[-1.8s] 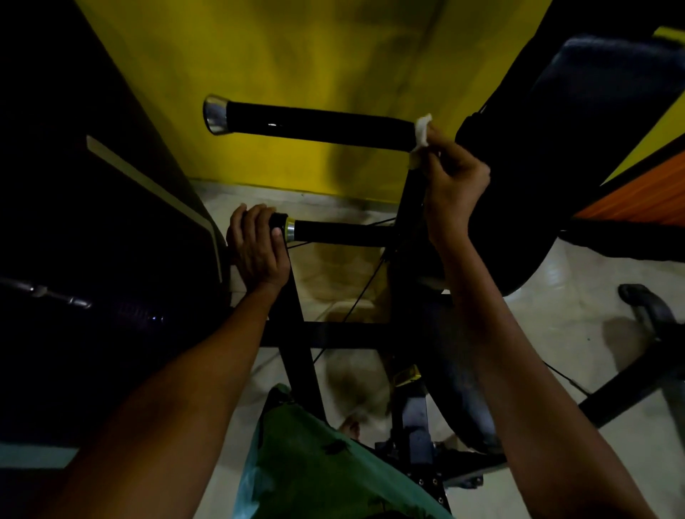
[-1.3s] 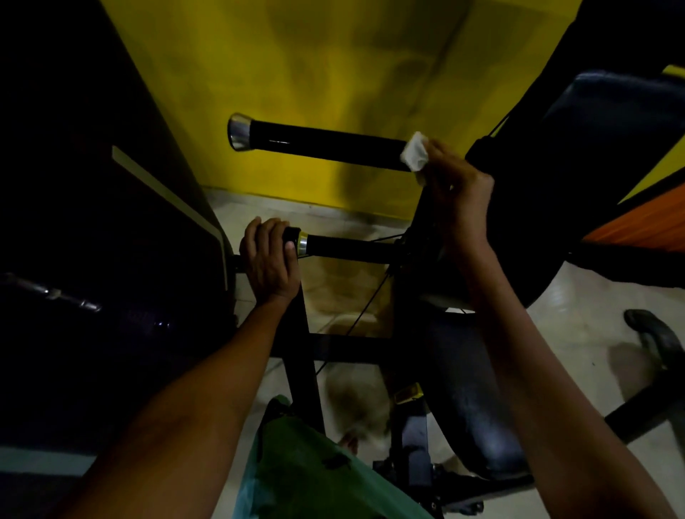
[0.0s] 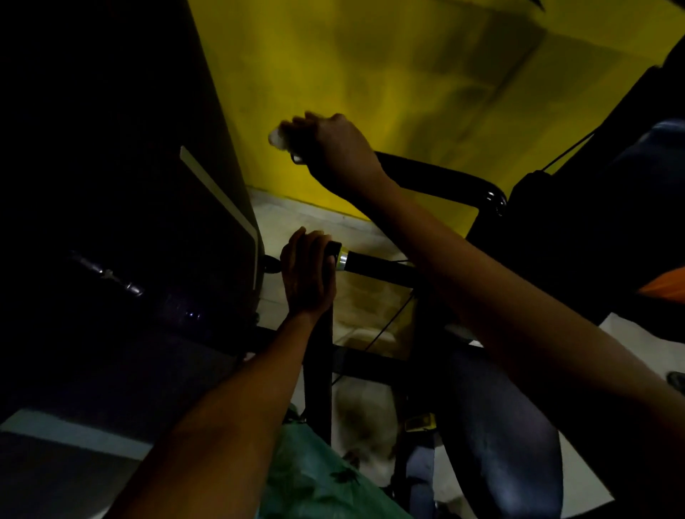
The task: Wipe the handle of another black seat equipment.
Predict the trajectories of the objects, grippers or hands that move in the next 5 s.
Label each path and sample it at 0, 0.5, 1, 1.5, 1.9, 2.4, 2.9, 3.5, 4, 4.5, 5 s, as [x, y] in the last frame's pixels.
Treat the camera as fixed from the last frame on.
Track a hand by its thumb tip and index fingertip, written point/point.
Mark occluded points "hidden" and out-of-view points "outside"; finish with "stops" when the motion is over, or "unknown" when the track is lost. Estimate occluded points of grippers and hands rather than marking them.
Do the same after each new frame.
small white wipe: [278, 138] [284, 155] [303, 156] [320, 156] [333, 151] [338, 153] [320, 143] [328, 144] [338, 153] [346, 162] [467, 205]
right hand: [293, 137]/[282, 136] [299, 150]/[289, 148] unknown

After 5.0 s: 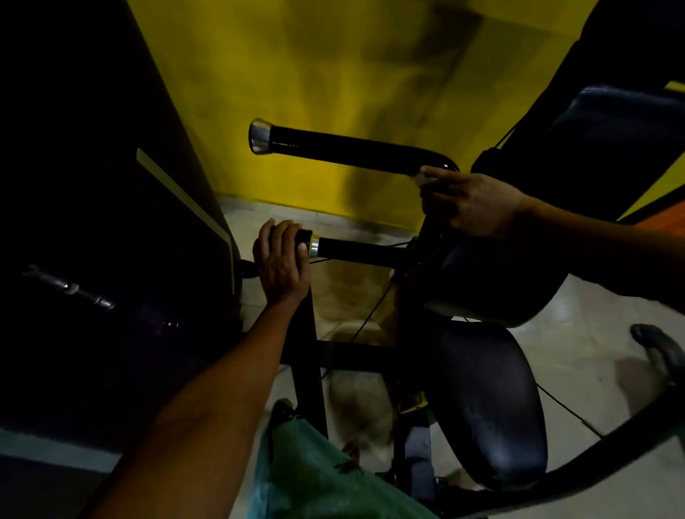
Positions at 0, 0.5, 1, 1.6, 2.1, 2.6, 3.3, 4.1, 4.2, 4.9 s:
small white wipe: [424, 179] [415, 237] [368, 234] [327, 231] [366, 242] [404, 252] [464, 180] [365, 272] [340, 269] [362, 281]
left hand: [297, 238]/[295, 225] [297, 238]/[295, 225] [296, 236]/[295, 226] [295, 235]/[295, 224] [296, 235]/[296, 221] [296, 238]/[296, 225] [300, 244]/[294, 221] [302, 248]/[298, 222] [301, 249]/[298, 223] [297, 255]/[295, 221]
right hand: [438, 199]/[440, 198] [416, 263]/[410, 246] [371, 263]/[358, 230] [335, 239]/[321, 225] [402, 250]/[395, 248] [434, 274]/[423, 271] [467, 213]/[469, 185] [364, 281]/[367, 271] [341, 272]/[344, 263] [364, 293]/[363, 276]

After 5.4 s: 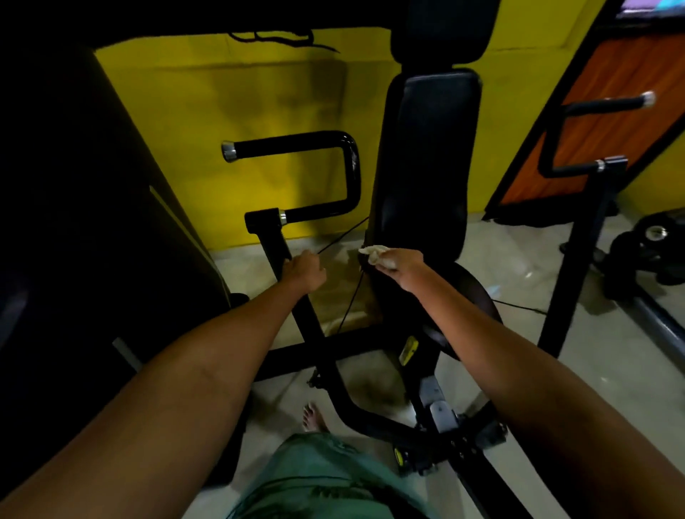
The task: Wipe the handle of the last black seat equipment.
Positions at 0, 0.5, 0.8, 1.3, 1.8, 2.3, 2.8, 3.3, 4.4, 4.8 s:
small white wipe: [375, 255] [508, 335] [658, 462] outside outside outside outside outside [663, 76] [646, 88]
left hand: [323, 265]/[314, 266] [433, 317]/[420, 309] [531, 405]/[514, 389] outside outside outside outside outside [604, 114]/[587, 91] [585, 123]/[573, 103]
right hand: [373, 260]/[378, 255] [510, 337]/[516, 343] [658, 467]/[658, 464] outside outside outside outside outside [671, 76]/[661, 73] [650, 100]/[632, 93]

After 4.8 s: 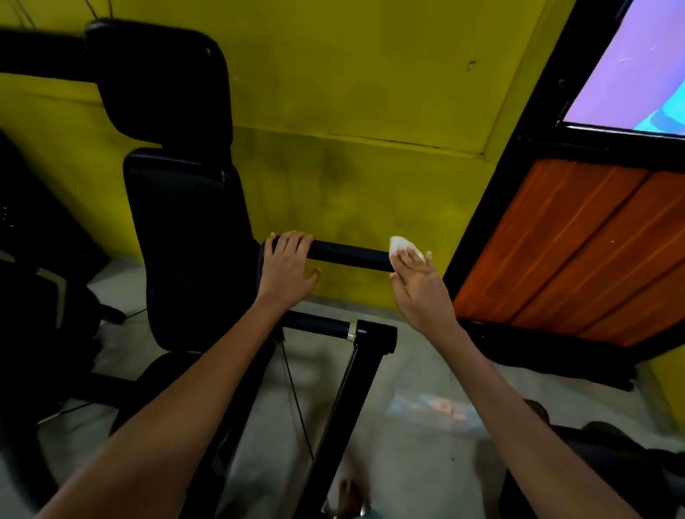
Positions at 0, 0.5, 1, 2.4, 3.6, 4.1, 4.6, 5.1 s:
small white wipe: [404, 249] [396, 251] [390, 250] [385, 260] [344, 250] [348, 260] [399, 265] [378, 252]
left hand: [316, 269]/[308, 237] [319, 265]/[311, 233] [320, 274]/[312, 227] [315, 267]/[313, 234] [311, 274]/[312, 236] [311, 274]/[312, 236] [309, 273]/[311, 236] [290, 274]/[278, 229]
right hand: [393, 271]/[394, 250] [393, 263]/[392, 254] [394, 263]/[394, 248] [373, 268]/[390, 256] [352, 261]/[349, 251] [355, 272]/[349, 261] [405, 287]/[392, 269] [382, 251]/[379, 246]

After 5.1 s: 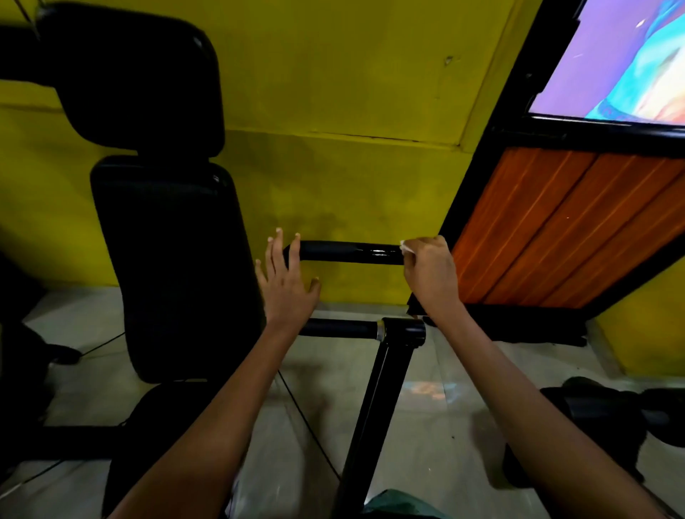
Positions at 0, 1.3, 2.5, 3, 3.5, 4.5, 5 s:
small white wipe: [406, 248] [363, 255] [282, 261] [283, 257] [279, 296] [290, 321] [304, 335]
left hand: [312, 281]/[296, 235] [300, 283]/[281, 236] [295, 296]/[274, 262] [295, 306]/[278, 283] [268, 316]/[254, 290] [281, 256]/[287, 250] [292, 248]/[300, 234]
right hand: [411, 247]/[405, 242] [380, 262]/[364, 253] [297, 256]/[277, 256] [298, 261]/[286, 260] [299, 315]/[282, 303] [304, 328]/[290, 323] [310, 355]/[305, 347]

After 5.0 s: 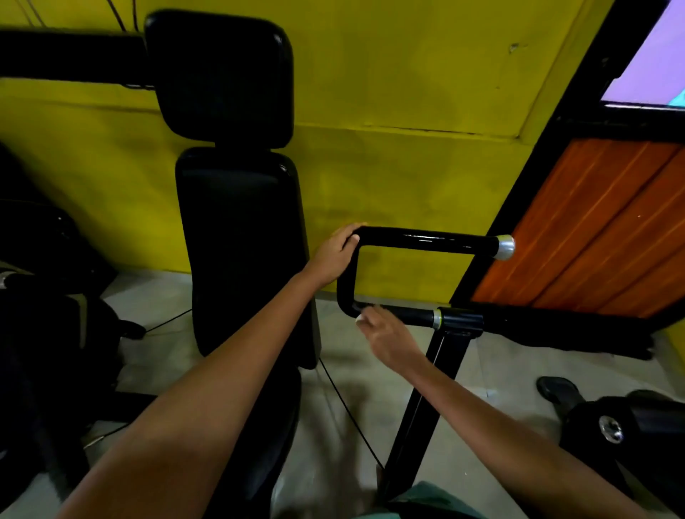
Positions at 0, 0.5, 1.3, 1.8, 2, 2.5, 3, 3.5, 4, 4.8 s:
small white wipe: [362, 318] [381, 311] [366, 308] [424, 312] [420, 313] [374, 313] [421, 315] [464, 308] [469, 307] [404, 315]
left hand: [357, 233]/[363, 221] [367, 243]/[358, 221] [389, 254]/[374, 220] [383, 251]/[373, 223] [382, 252]/[373, 224] [379, 254]/[373, 224] stops
right hand: [368, 338]/[363, 330] [395, 327]/[384, 318] [377, 316]/[362, 304] [440, 330]/[425, 314] [433, 330]/[422, 314] [389, 330]/[375, 319] [436, 336]/[421, 321] [465, 317]/[460, 311] [475, 305]/[474, 316] [416, 332]/[402, 324]

